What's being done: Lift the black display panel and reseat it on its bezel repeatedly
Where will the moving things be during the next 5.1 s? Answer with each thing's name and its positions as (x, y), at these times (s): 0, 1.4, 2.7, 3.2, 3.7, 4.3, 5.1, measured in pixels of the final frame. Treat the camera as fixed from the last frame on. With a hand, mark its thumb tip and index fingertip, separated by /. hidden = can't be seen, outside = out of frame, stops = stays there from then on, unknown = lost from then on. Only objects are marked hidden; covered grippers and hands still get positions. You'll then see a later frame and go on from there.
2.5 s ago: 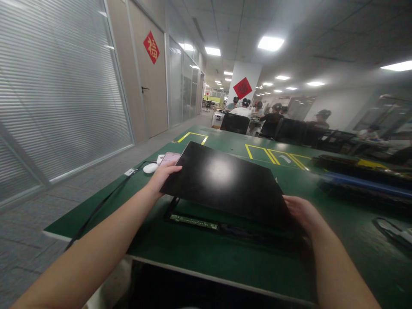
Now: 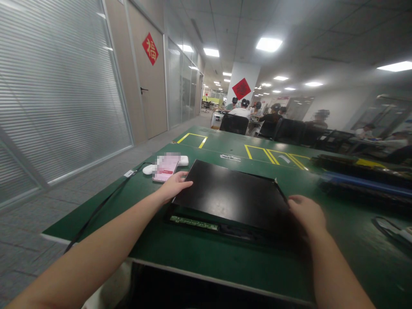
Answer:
left hand: (196, 184)/(193, 174) (196, 184)/(193, 176) (195, 184)/(192, 175) (193, 180)/(193, 174) (189, 187)/(191, 183) stops

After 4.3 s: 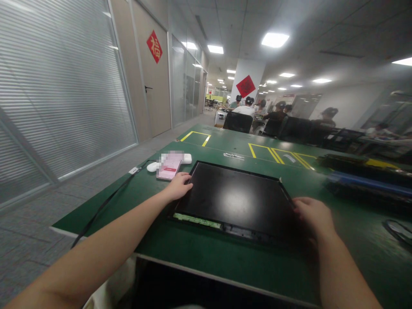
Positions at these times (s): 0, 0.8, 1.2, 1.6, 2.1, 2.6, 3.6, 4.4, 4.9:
left hand: (192, 185)/(193, 180) (192, 185)/(193, 179) (192, 186)/(194, 180) (198, 197)/(200, 182) (191, 215)/(206, 198) (190, 215)/(207, 199) (193, 191)/(197, 180) (188, 184)/(197, 177) (196, 179)/(195, 170)
right hand: (296, 203)/(293, 202) (296, 202)/(293, 202) (296, 203)/(293, 203) (296, 203)/(293, 203) (289, 201)/(285, 196) (288, 203)/(282, 199) (295, 203)/(291, 200) (295, 211)/(289, 206) (297, 211)/(291, 206)

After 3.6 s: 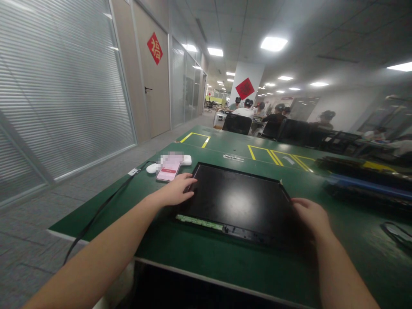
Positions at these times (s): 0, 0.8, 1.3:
left hand: (194, 193)/(198, 182) (189, 186)/(197, 179) (196, 181)/(195, 172)

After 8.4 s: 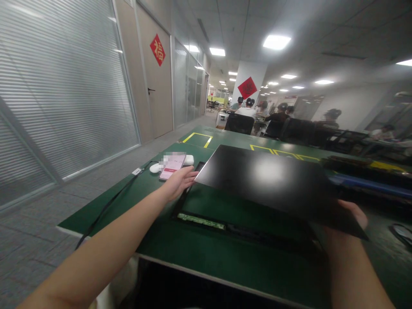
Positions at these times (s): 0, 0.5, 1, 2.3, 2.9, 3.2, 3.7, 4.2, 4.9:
black display panel: (268, 179) (244, 181) (231, 183) (238, 194) (239, 195) (239, 195) (239, 195) (238, 200) (238, 202)
left hand: (193, 167)/(196, 168) (191, 170)/(196, 163) (190, 169)/(191, 161) (202, 181)/(198, 174) (202, 182)/(199, 177) (201, 180)/(199, 176) (198, 181)/(197, 178) (197, 188)/(200, 181) (180, 160)/(170, 154)

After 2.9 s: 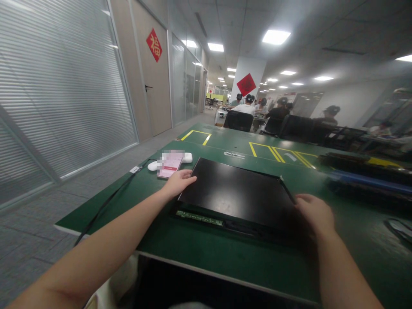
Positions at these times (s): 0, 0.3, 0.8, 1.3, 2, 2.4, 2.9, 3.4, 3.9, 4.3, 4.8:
left hand: (201, 179)/(198, 174) (199, 178)/(198, 173) (197, 178)/(196, 175) (195, 186)/(199, 179) (179, 157)/(168, 152) (187, 161)/(182, 155) (194, 181)/(195, 175) (187, 183)/(196, 178) (193, 176)/(196, 167) stops

